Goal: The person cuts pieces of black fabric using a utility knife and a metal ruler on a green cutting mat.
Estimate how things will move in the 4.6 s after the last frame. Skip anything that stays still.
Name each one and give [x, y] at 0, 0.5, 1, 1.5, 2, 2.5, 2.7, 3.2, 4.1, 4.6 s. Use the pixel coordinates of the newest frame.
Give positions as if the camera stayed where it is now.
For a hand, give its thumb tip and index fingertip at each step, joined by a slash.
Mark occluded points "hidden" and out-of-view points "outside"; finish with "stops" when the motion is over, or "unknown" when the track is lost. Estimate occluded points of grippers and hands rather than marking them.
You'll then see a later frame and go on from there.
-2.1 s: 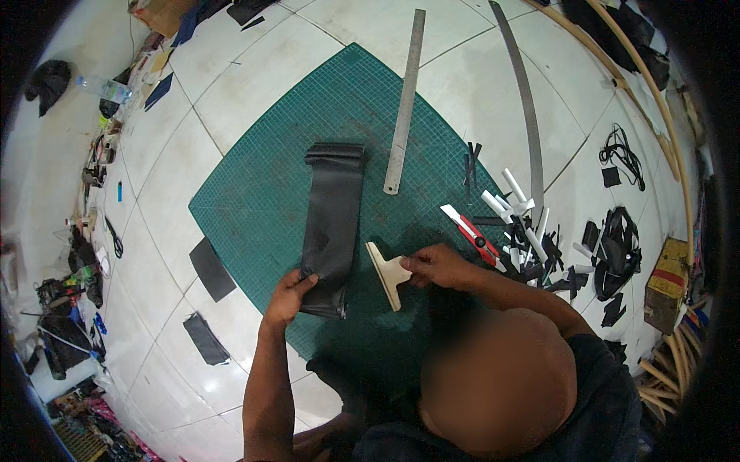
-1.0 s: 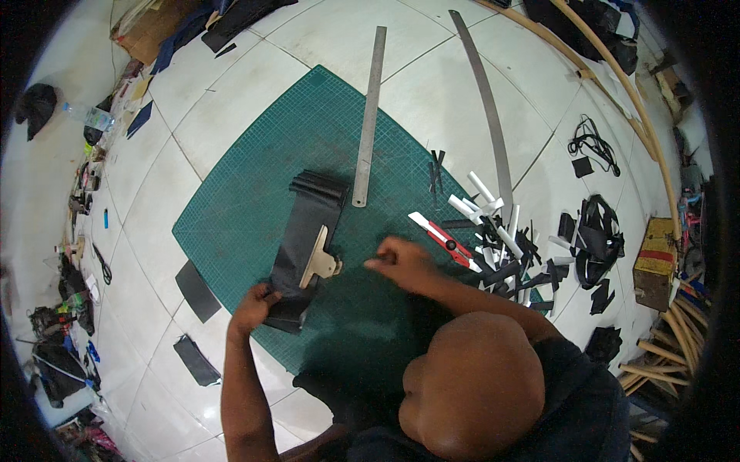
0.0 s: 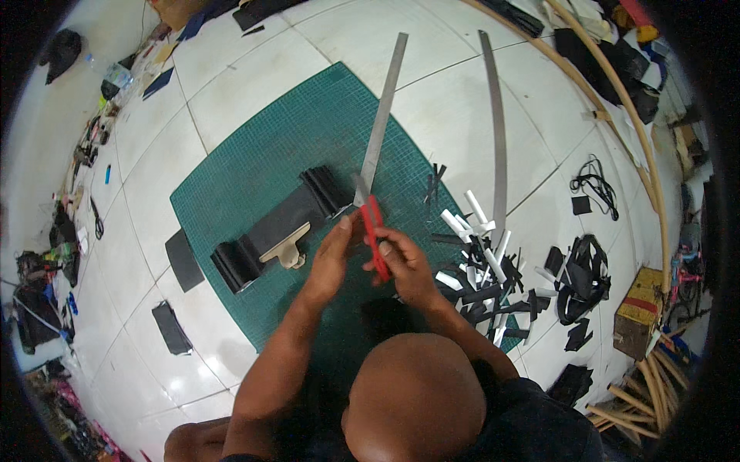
red utility knife: [372, 229] [367, 230] [409, 201] [409, 195] [376, 251] [363, 232] [358, 224] [366, 223] [390, 233] [389, 241]
short steel ruler: [383, 117] [383, 117] [383, 117] [389, 132] [392, 125] stops
left hand: [345, 219]/[364, 215] [353, 227]/[373, 223] [337, 200]/[347, 179] [312, 218]/[308, 202] [325, 212]/[313, 190] [329, 215]/[314, 188] [330, 215]/[315, 187] [333, 216]/[317, 188] [320, 211]/[298, 179] [302, 202]/[283, 177]
right hand: [382, 245]/[374, 228] [370, 248]/[375, 230] [391, 209]/[399, 202] [397, 205]/[408, 196] [383, 274]/[387, 246] [370, 254]/[373, 225] [366, 246]/[370, 219] [374, 244]/[376, 217] [394, 256]/[403, 229] [395, 265]/[404, 237]

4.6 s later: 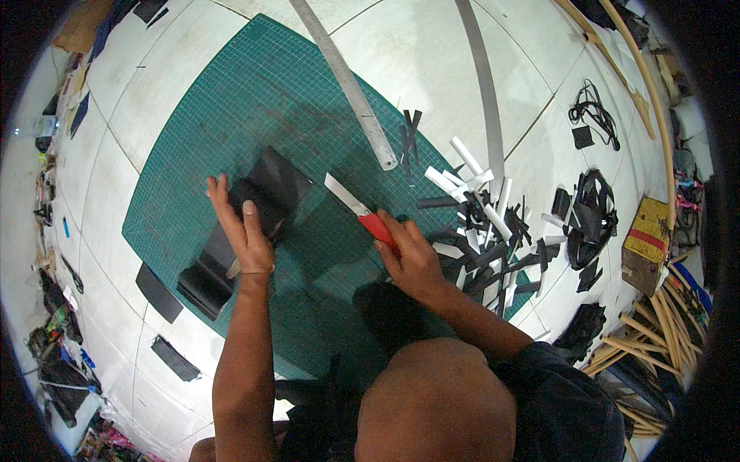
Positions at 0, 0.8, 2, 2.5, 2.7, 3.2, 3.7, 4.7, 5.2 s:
red utility knife: [369, 219] [353, 230] [307, 127] [353, 199] [362, 220] [336, 213] [323, 195] [359, 215] [343, 220]
left hand: [252, 201]/[222, 176] [287, 195]/[265, 170] [294, 200]/[264, 169] [260, 191]/[228, 171] [282, 198]/[260, 174] [293, 199]/[261, 172] [295, 201]/[261, 173] [267, 195]/[245, 174] [289, 198]/[257, 174]
right hand: [382, 245]/[386, 211] [368, 253]/[366, 221] [316, 157]/[321, 124] [362, 223]/[367, 188] [374, 246]/[378, 212] [353, 236]/[352, 205] [343, 216]/[340, 187] [369, 241]/[375, 208] [359, 242]/[359, 212]

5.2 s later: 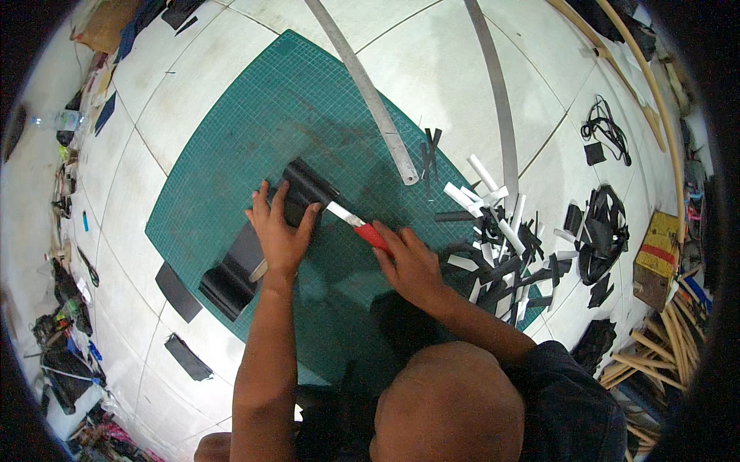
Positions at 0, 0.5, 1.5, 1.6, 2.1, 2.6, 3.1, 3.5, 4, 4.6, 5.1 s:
folded black fabric stack: [257, 237] [256, 238] [256, 237] [256, 239] [256, 238] [256, 241] [268, 234] [271, 230] [261, 236] stops
red utility knife: [365, 231] [361, 215] [386, 226] [382, 239] [354, 213] [335, 187] [381, 189] [387, 222] [376, 234] [361, 211] [354, 135]
left hand: [314, 208]/[284, 184] [318, 209]/[284, 183] [301, 201]/[278, 179] [305, 202]/[282, 179] [318, 209]/[286, 180] [320, 211]/[290, 182] [248, 199]/[232, 187] [240, 189]/[239, 180] [317, 209]/[295, 180] [320, 211]/[299, 181] [316, 207]/[302, 169]
right hand: [380, 252]/[381, 223] [375, 233]/[373, 207] [399, 251]/[403, 222] [395, 261]/[397, 232] [367, 236]/[368, 207] [350, 204]/[349, 177] [390, 215]/[397, 186] [395, 246]/[401, 217] [389, 257]/[391, 230] [376, 231]/[375, 204] [361, 158]/[370, 128]

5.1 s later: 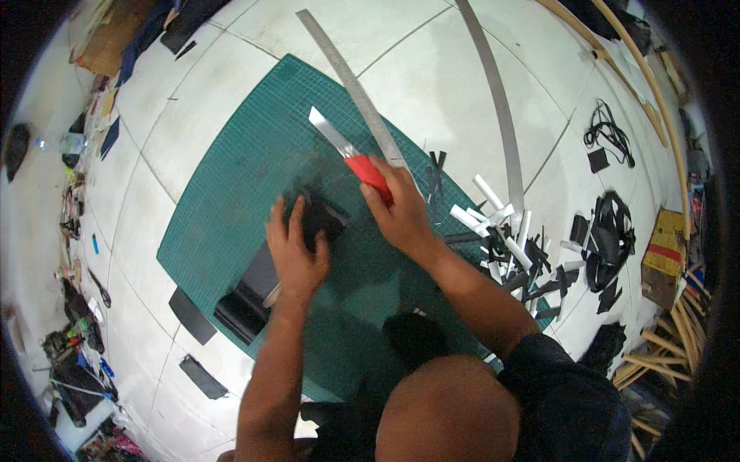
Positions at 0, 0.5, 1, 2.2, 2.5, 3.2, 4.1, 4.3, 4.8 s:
folded black fabric stack: [272, 263] [281, 269] [280, 268] [290, 251] [278, 252] stops
large metal bulldog clip: [273, 296] [273, 296] [273, 296] [260, 251] [251, 252] stops
red utility knife: [358, 163] [382, 181] [382, 180] [407, 238] [405, 245] [377, 242] [375, 226] [376, 232] [374, 223]
left hand: [325, 234]/[309, 198] [306, 229]/[325, 208] [306, 232]/[317, 219] [270, 261]/[231, 246] [348, 210]/[342, 194] [321, 219]/[295, 195] [333, 220]/[299, 197] [333, 220]/[301, 195] [334, 220]/[304, 193]
right hand: [367, 186]/[374, 155] [385, 206]/[398, 177] [385, 208]/[398, 178] [410, 263]/[421, 232] [414, 268]/[421, 240] [391, 265]/[393, 235] [393, 245]/[389, 217] [394, 253]/[391, 224] [392, 243]/[388, 216]

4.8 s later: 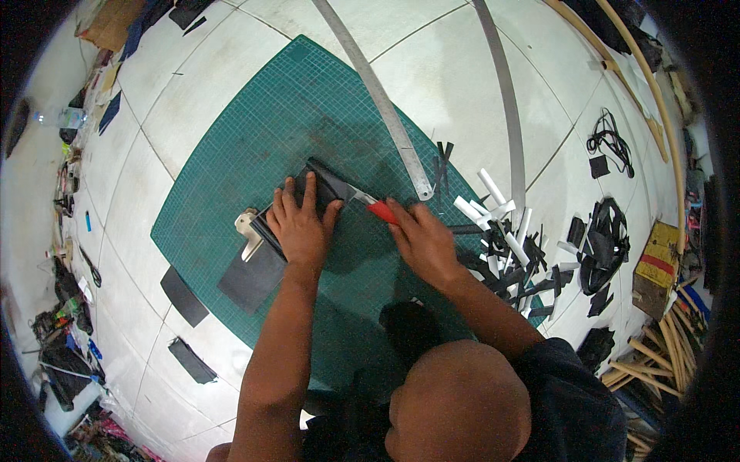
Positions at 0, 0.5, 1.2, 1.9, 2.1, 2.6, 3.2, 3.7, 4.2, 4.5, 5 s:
red utility knife: [378, 208] [378, 146] [404, 242] [388, 236] [373, 217] [377, 207] [386, 127] [438, 194] [394, 242] [384, 222] [381, 209]
curled white-backed fabric offcut: hidden hidden hidden hidden hidden hidden [359, 80] [386, 101] stops
left hand: [337, 203]/[309, 174] [331, 201]/[303, 174] [315, 196]/[316, 161] [314, 196]/[300, 179] [322, 198]/[297, 171] [341, 200]/[303, 172] [335, 200]/[301, 172] [298, 198]/[285, 173] [319, 203]/[306, 204] [327, 201]/[303, 179] [341, 203]/[308, 177]
right hand: [395, 230]/[392, 202] [388, 170]/[396, 142] [414, 265]/[422, 238] [400, 260]/[404, 232] [387, 241]/[389, 211] [389, 228]/[389, 200] [393, 152]/[403, 125] [429, 215]/[439, 196] [405, 265]/[410, 237] [393, 246]/[398, 216] [395, 232]/[397, 202]

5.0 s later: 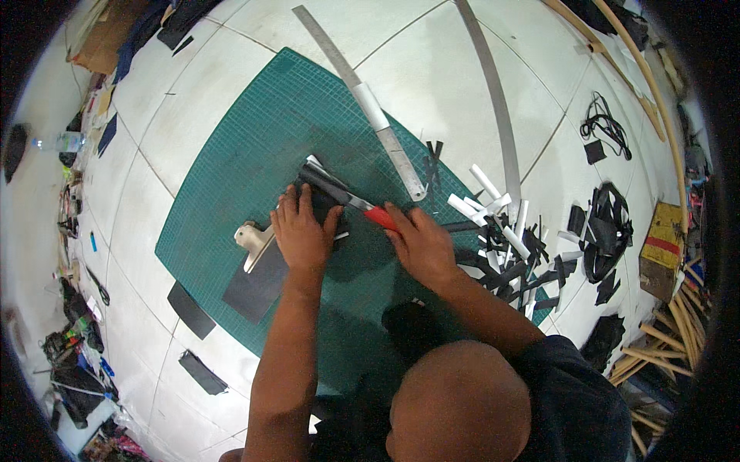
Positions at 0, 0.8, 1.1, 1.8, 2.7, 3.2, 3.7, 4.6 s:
red utility knife: [376, 214] [402, 182] [407, 235] [382, 232] [348, 128] [406, 218] [394, 245] [389, 247]
left hand: [336, 210]/[302, 187] [278, 208]/[257, 195] [323, 206]/[308, 181] [321, 208]/[293, 187] [335, 208]/[300, 182] [307, 206]/[281, 182] [320, 201]/[286, 177] [307, 210]/[292, 180]
right hand: [391, 235]/[391, 205] [399, 207]/[408, 183] [414, 259]/[422, 231] [396, 254]/[399, 225] [356, 154]/[366, 126] [411, 243]/[421, 216] [405, 264]/[408, 238] [401, 266]/[405, 240]

